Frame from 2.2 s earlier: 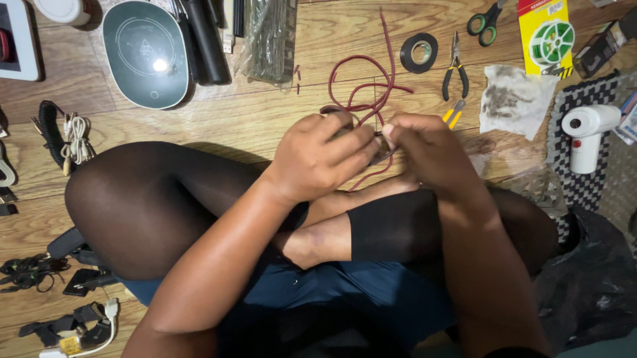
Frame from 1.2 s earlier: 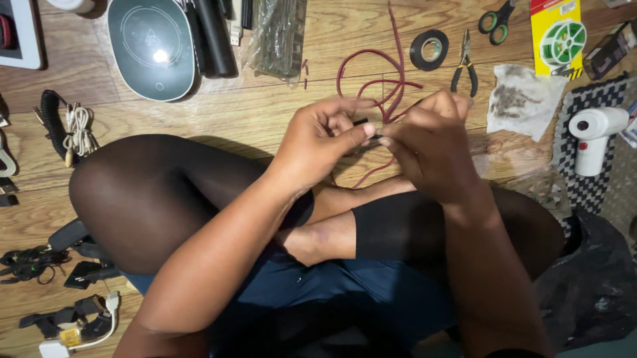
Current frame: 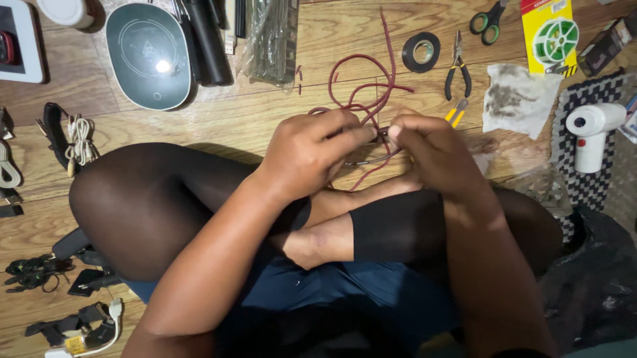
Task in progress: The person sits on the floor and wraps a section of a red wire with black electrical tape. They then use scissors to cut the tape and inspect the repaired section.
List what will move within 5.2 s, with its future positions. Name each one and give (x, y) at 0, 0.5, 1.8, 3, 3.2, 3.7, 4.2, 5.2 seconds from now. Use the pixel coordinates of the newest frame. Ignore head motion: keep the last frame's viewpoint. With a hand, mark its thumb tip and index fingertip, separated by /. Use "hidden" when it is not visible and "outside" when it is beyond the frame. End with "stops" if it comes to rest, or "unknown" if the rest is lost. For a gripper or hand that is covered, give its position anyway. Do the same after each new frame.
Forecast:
left hand: (355, 153)/(372, 131) (360, 137)/(352, 137) (359, 129)/(359, 132) (362, 137)/(371, 119) (356, 128)/(354, 125) (362, 138)/(362, 139) (363, 137)/(364, 143) (362, 140)/(363, 149)
right hand: (392, 134)/(396, 150) (368, 147)/(369, 136) (370, 142)/(368, 143) (373, 139)/(379, 132) (380, 131)/(387, 131) (381, 133)/(390, 132) (382, 134)/(390, 133) (380, 143)/(382, 138)

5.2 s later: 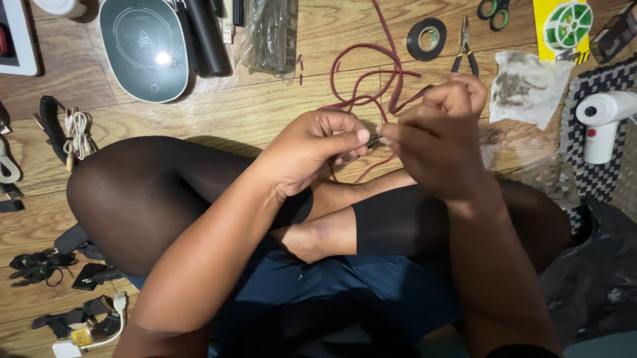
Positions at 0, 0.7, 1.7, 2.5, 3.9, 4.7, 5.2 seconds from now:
red wire: (380, 113) (390, 107) (386, 152) (399, 169) (364, 93) (371, 120) (373, 121)
black electrical tape roll: (426, 39) (426, 39) (426, 39) (426, 39) (375, 137) (359, 163) (359, 167)
left hand: (363, 135)/(364, 144) (368, 119)/(377, 114) (377, 179)/(378, 168) (382, 181)/(388, 186) (346, 117)/(357, 105) (352, 130)/(344, 122) (357, 139)/(349, 132)
right hand: (382, 138)/(383, 132) (397, 122)/(407, 117) (391, 179)/(408, 171) (449, 159)/(378, 120) (397, 157)/(385, 135) (396, 167)/(395, 124) (372, 142)/(376, 138)

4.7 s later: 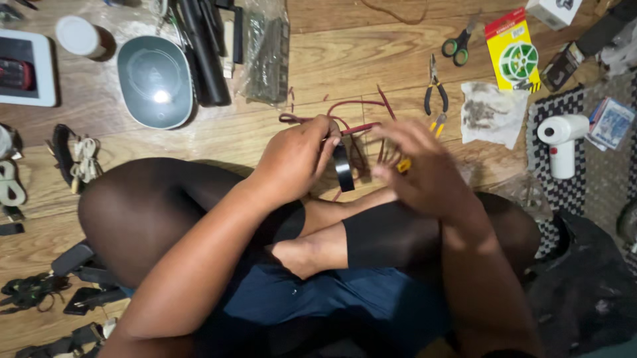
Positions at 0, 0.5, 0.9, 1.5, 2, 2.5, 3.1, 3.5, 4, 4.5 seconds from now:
red wire: (351, 131) (354, 134) (357, 133) (359, 140) (355, 150) (357, 150) (355, 162) (362, 176) (362, 161) (351, 159)
black electrical tape roll: (342, 167) (343, 172) (352, 175) (348, 170) (350, 140) (349, 138) (338, 135) (351, 144) (360, 196) (345, 173)
left hand: (336, 140)/(329, 134) (341, 149)/(334, 143) (344, 152)/(339, 148) (349, 149)/(342, 147) (341, 162)/(339, 155) (346, 150)/(325, 153) (353, 165)/(350, 167) (350, 166)/(345, 164) (345, 176)/(354, 166) (353, 173)/(345, 149)
right hand: (375, 171)/(372, 134) (354, 151)/(358, 148) (355, 152)/(358, 148) (355, 162)/(361, 157) (360, 156)/(358, 161) (364, 153)/(362, 153) (357, 164)/(360, 162) (364, 164)/(353, 168) (365, 173)/(358, 177) (360, 170)/(364, 162)

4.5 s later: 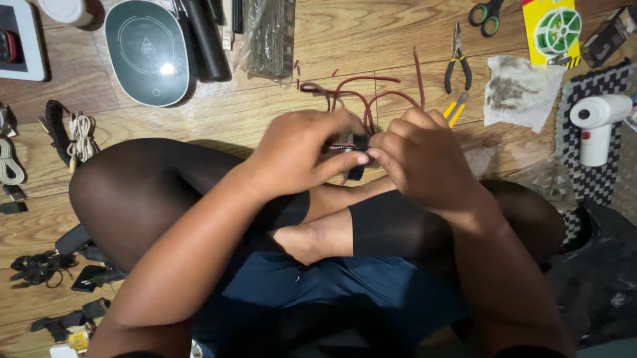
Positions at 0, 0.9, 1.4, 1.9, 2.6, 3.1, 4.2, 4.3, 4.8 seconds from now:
red wire: (362, 145) (372, 145) (366, 146) (367, 145) (375, 149) (362, 150) (367, 156) (364, 154) (362, 141)
black electrical tape roll: (354, 162) (360, 120) (361, 130) (353, 117) (354, 181) (355, 179) (355, 138) (354, 136) (347, 128)
left hand: (364, 161)/(356, 134) (362, 147)/(358, 137) (354, 135)/(350, 137) (363, 143)/(373, 164) (361, 170)/(369, 157) (334, 160)/(345, 147) (351, 163)/(340, 155) (354, 161)/(335, 152) (347, 144)/(330, 138)
right hand: (372, 156)/(376, 148) (379, 148)/(379, 158) (373, 151)/(377, 151) (372, 156)/(374, 150) (380, 162)/(378, 172) (369, 163)/(375, 157) (380, 148)/(371, 156) (376, 154)/(366, 159) (372, 152)/(375, 130)

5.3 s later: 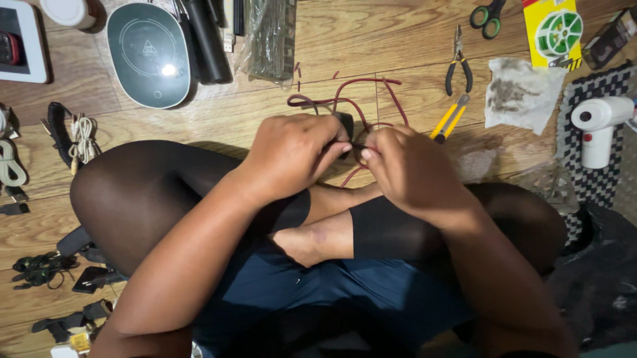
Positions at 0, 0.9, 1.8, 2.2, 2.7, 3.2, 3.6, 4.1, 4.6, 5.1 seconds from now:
red wire: (358, 146) (362, 144) (361, 159) (372, 152) (384, 143) (382, 152) (378, 160) (375, 155) (373, 159) (374, 153)
black electrical tape roll: (342, 130) (368, 140) (348, 119) (349, 111) (357, 171) (371, 120) (353, 186) (361, 163) (369, 139) (369, 138)
left hand: (349, 148)/(335, 139) (352, 129)/(355, 167) (365, 126)/(357, 113) (361, 141)/(356, 92) (362, 203)/(375, 147) (375, 168)/(371, 127) (371, 171)/(368, 173) (366, 164)/(358, 162) (366, 175)/(370, 147) (366, 152)/(355, 146)
right hand: (363, 154)/(372, 144) (382, 145)/(390, 140) (372, 165)/(378, 165) (380, 153)/(388, 165) (387, 148)/(386, 160) (393, 156)/(396, 154) (387, 162)/(391, 163) (378, 160)/(381, 166) (391, 156)/(392, 167) (383, 154)/(383, 156)

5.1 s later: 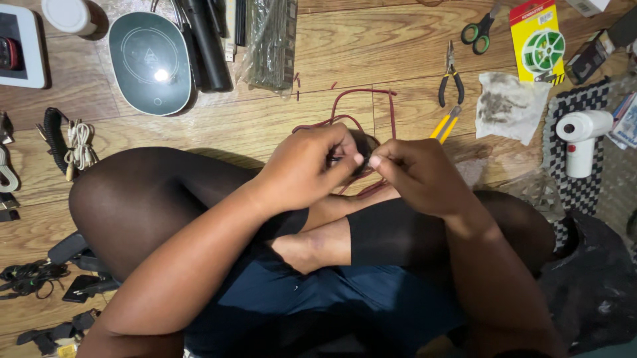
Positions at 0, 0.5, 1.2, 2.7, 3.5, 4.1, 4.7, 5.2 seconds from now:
red wire: (366, 161) (367, 156) (365, 158) (378, 157) (365, 160) (363, 154) (359, 147) (359, 148)
black electrical tape roll: (361, 147) (354, 131) (350, 113) (364, 141) (349, 174) (345, 165) (353, 140) (351, 120)
left hand: (359, 161)/(348, 155) (366, 149)/(360, 151) (351, 132)/(359, 126) (346, 230)/(345, 181) (354, 169)/(348, 163) (348, 139)/(352, 149) (351, 124)/(341, 156) (355, 132)/(351, 141)
right hand: (375, 162)/(374, 165) (371, 159)/(375, 161) (375, 159)/(378, 173) (388, 155)/(388, 163) (376, 161)/(378, 172) (376, 154)/(379, 158) (368, 149)/(376, 151) (366, 154)/(378, 160)

